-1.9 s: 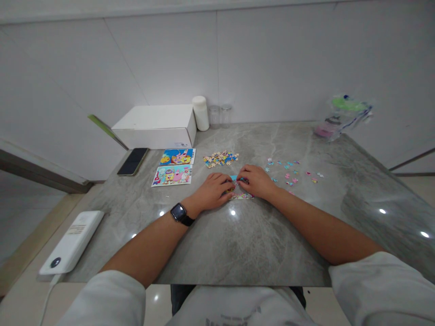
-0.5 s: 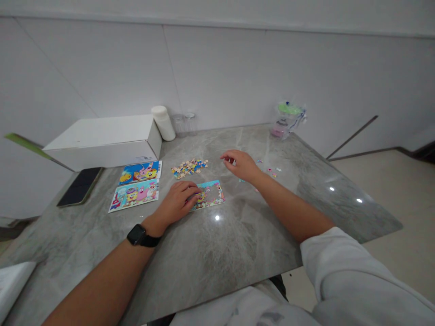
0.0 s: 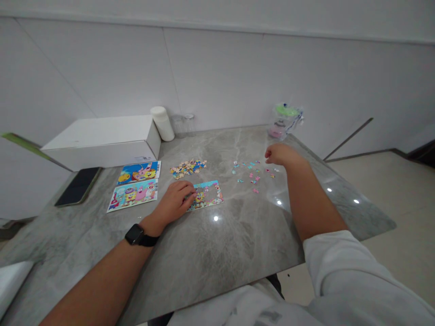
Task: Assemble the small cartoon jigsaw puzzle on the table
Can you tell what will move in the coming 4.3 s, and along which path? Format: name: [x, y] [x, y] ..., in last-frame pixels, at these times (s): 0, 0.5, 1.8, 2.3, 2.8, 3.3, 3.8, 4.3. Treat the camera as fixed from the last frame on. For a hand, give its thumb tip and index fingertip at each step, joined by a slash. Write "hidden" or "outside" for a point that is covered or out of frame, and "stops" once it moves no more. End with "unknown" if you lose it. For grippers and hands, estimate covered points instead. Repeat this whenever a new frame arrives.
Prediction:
pink puzzle piece: [267, 169] [268, 169] [197, 190] [198, 191] [210, 188] [206, 194] stops
left hand: [196, 195]/[196, 196] [196, 194]/[196, 195] [196, 193]/[196, 193] [197, 192]/[197, 193] [200, 199]/[203, 195] [203, 203]/[206, 199] stops
right hand: [266, 162]/[266, 159] [262, 173]/[267, 170] [200, 192]/[200, 189] [203, 191]/[200, 191] [211, 189]/[209, 189] [210, 195]/[208, 194] stops

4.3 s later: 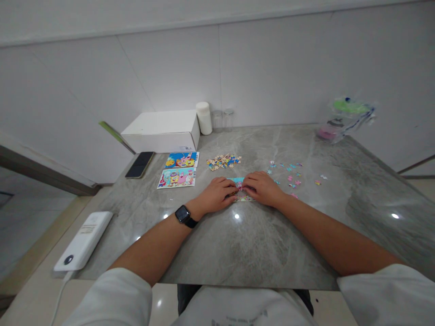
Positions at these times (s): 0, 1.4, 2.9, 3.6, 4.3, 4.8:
left hand: [238, 199]/[241, 194] [237, 199]/[240, 194] [237, 199]/[240, 194] [236, 196]/[238, 194] [233, 191]/[236, 188] [230, 187]/[232, 184]
right hand: [244, 189]/[242, 189] [248, 188]/[240, 187] [248, 189]/[240, 189] [250, 185]/[242, 184] [252, 181]/[244, 180] [287, 165]/[286, 166]

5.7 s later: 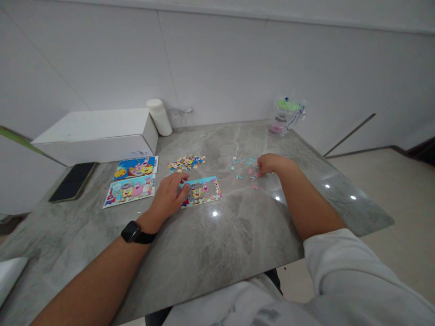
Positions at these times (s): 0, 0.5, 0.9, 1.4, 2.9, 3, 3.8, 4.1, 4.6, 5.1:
light blue patterned puzzle piece: [233, 168] [233, 168] [234, 168] [233, 167] [188, 179] [188, 179] [185, 181] [186, 181] [184, 188] [183, 190]
left hand: [188, 185]/[189, 179] [188, 186]/[189, 179] [182, 180]/[183, 173] [177, 177]/[182, 172] [187, 184]/[187, 186] [186, 184]/[186, 186] [183, 180]/[183, 183] [183, 180]/[184, 184] [179, 181]/[179, 182] [181, 185]/[182, 184]
right hand: [262, 176]/[261, 172] [258, 173]/[258, 171] [234, 170]/[235, 168] [234, 169]/[233, 168] [195, 181]/[187, 178] [195, 179]/[187, 177] [192, 183]/[188, 184] [192, 183]/[188, 183] [190, 189]/[188, 189] [188, 190]/[188, 189]

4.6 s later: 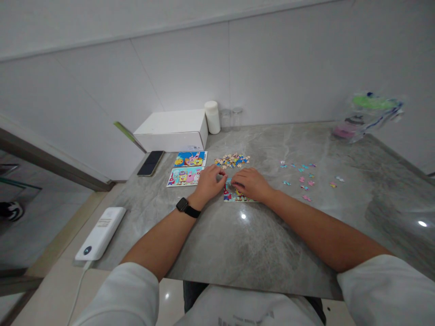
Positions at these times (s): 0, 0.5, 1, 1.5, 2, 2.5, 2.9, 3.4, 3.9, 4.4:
pale blue puzzle piece: [283, 166] [283, 166] [283, 166] [283, 166] [283, 166] [283, 166] [283, 166] [284, 164] [283, 168] [254, 160]
right hand: [234, 185]/[232, 185] [232, 186]/[231, 186] [231, 187]/[231, 186] [234, 186]/[232, 186] [244, 168]/[240, 170] [284, 139]/[283, 141] [296, 149]/[297, 150] [288, 163]/[283, 163] [285, 170]/[282, 169] [253, 163]/[252, 161]

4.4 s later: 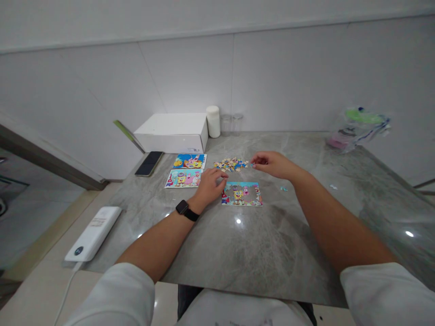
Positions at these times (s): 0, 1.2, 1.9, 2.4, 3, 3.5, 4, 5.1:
pale blue puzzle piece: [252, 165] [231, 175] [230, 185] [230, 188] [229, 187] [229, 187] [229, 186] hidden
left hand: [225, 179]/[227, 179] [229, 179]/[228, 183] [225, 184]/[228, 183] [226, 186]/[228, 185] [228, 188]/[227, 185] [228, 189]/[227, 185] [227, 188]/[227, 185] [227, 182]/[227, 184]
right hand: [252, 168]/[251, 166] [233, 176]/[231, 175] [233, 184]/[231, 185] [233, 185]/[231, 186] [233, 185]/[231, 186] [232, 186]/[231, 186] [232, 184]/[231, 184] [308, 138]/[308, 140]

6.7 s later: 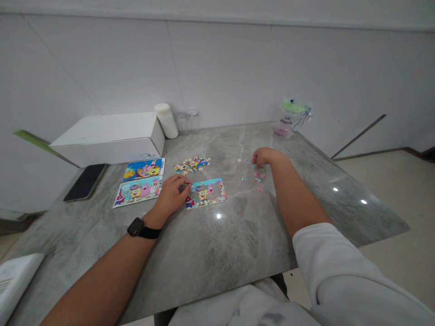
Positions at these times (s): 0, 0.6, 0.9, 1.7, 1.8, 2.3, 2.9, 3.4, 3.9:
turquoise puzzle piece: [255, 164] [252, 165] [250, 165] [226, 167] [225, 168] [224, 172] [215, 181] [213, 185] [212, 185]
left hand: [189, 185]/[190, 187] [189, 185]/[191, 186] [189, 186]/[191, 186] [190, 186]/[192, 187] [190, 186]/[192, 187] [194, 189]/[196, 188] [207, 206]/[212, 196] [209, 210]/[215, 196] [209, 210]/[215, 195]
right hand: [258, 169]/[255, 166] [256, 169]/[254, 168] [253, 168]/[252, 167] [228, 169]/[229, 166] [228, 169]/[229, 166] [227, 173]/[227, 170] [220, 182]/[217, 182] [218, 183]/[214, 184] [217, 183]/[213, 184]

